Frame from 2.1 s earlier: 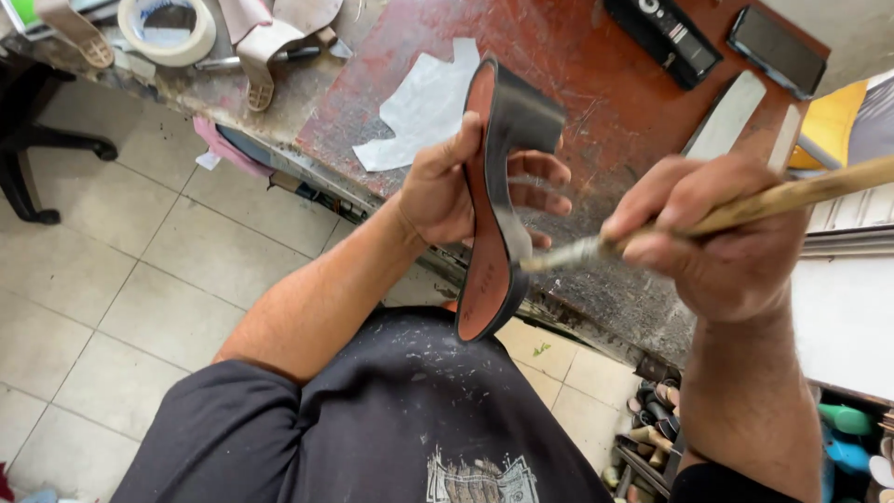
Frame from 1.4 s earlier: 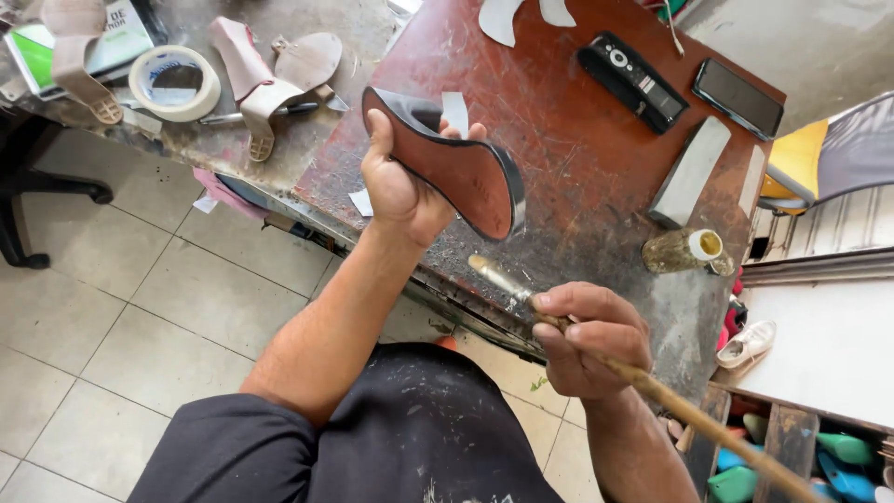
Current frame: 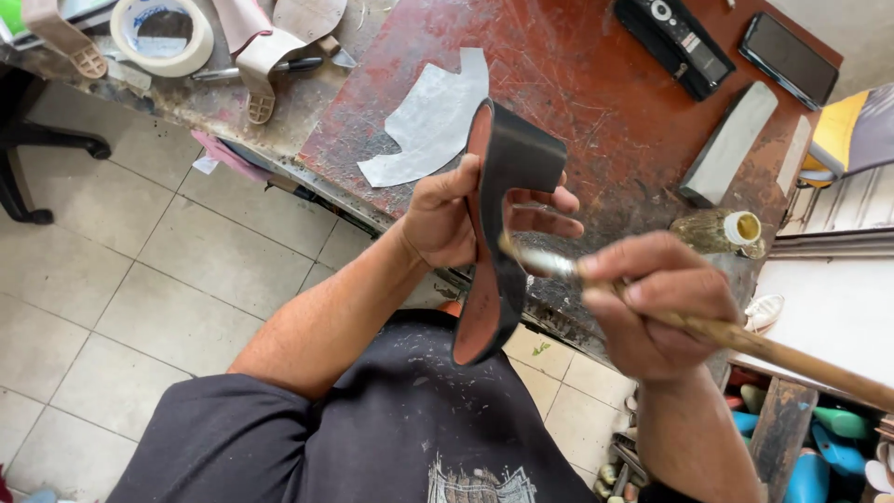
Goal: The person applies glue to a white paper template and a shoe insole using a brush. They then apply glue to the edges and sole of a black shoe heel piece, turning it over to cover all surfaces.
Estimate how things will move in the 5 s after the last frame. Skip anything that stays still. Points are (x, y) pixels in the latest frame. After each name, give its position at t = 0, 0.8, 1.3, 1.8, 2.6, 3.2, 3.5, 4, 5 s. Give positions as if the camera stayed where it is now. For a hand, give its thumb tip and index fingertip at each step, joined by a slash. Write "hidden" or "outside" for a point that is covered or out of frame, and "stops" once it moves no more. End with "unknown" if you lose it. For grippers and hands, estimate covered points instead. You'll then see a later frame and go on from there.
black block-heel shoe sole with reddish insole: (497, 226) (469, 219) (491, 251) (465, 205) (492, 212) (521, 199) (416, 20) outside outside
long wooden glue brush: (698, 326) (699, 320) (660, 387) (703, 384) (590, 202) stops
left hand: (475, 162)/(558, 181) (437, 162)/(548, 174) (472, 215)/(558, 205) (425, 137)/(539, 136) (492, 188)/(511, 156) (474, 259)/(453, 110) (318, 191)/(168, 65) outside outside
right hand: (605, 292)/(645, 293) (624, 325)/(670, 318) (613, 297)/(623, 302) (599, 322)/(618, 349) (557, 236)/(603, 204) (518, 204)/(526, 139) (380, 2)/outside outside outside

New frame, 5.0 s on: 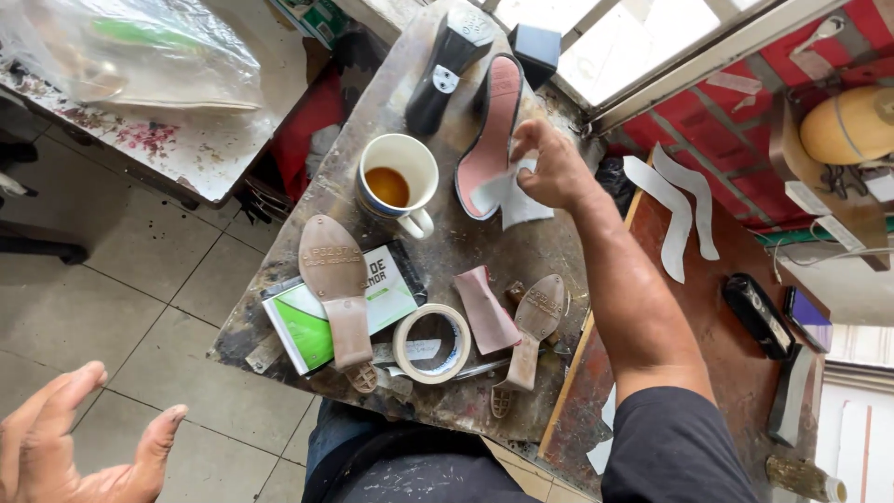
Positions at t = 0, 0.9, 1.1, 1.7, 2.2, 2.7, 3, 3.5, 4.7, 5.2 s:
black block-heel shoe sole with reddish insole: (493, 137) (490, 141) (523, 132) outside outside (726, 491) (724, 496) outside outside outside
long wooden glue brush: (711, 437) (711, 437) (711, 437) (711, 437) (711, 437) outside outside outside outside outside
left hand: (176, 398)/(91, 376) (257, 377)/(198, 341) (287, 395)/(237, 354) outside outside outside outside outside outside outside
right hand: (534, 176)/(518, 141) (484, 100)/(534, 76) (535, 104)/(568, 80) outside/(729, 495) outside outside outside outside outside (799, 488)/(811, 487)

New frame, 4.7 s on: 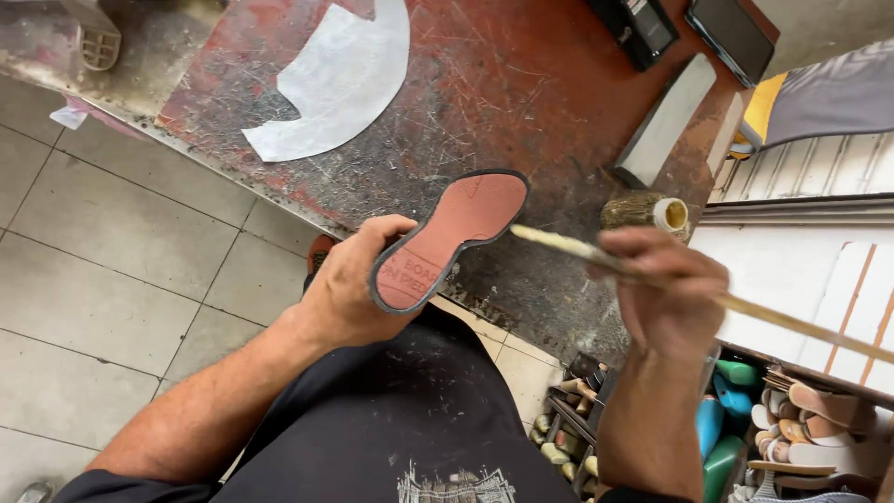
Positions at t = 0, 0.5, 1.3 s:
long wooden glue brush: (712, 296) (697, 213) (641, 188)
left hand: (424, 288)/(409, 222) (416, 281)/(404, 232) (409, 276)/(399, 235)
right hand: (693, 284)/(643, 266) (557, 182)/(574, 180) (530, 170)/(552, 183)

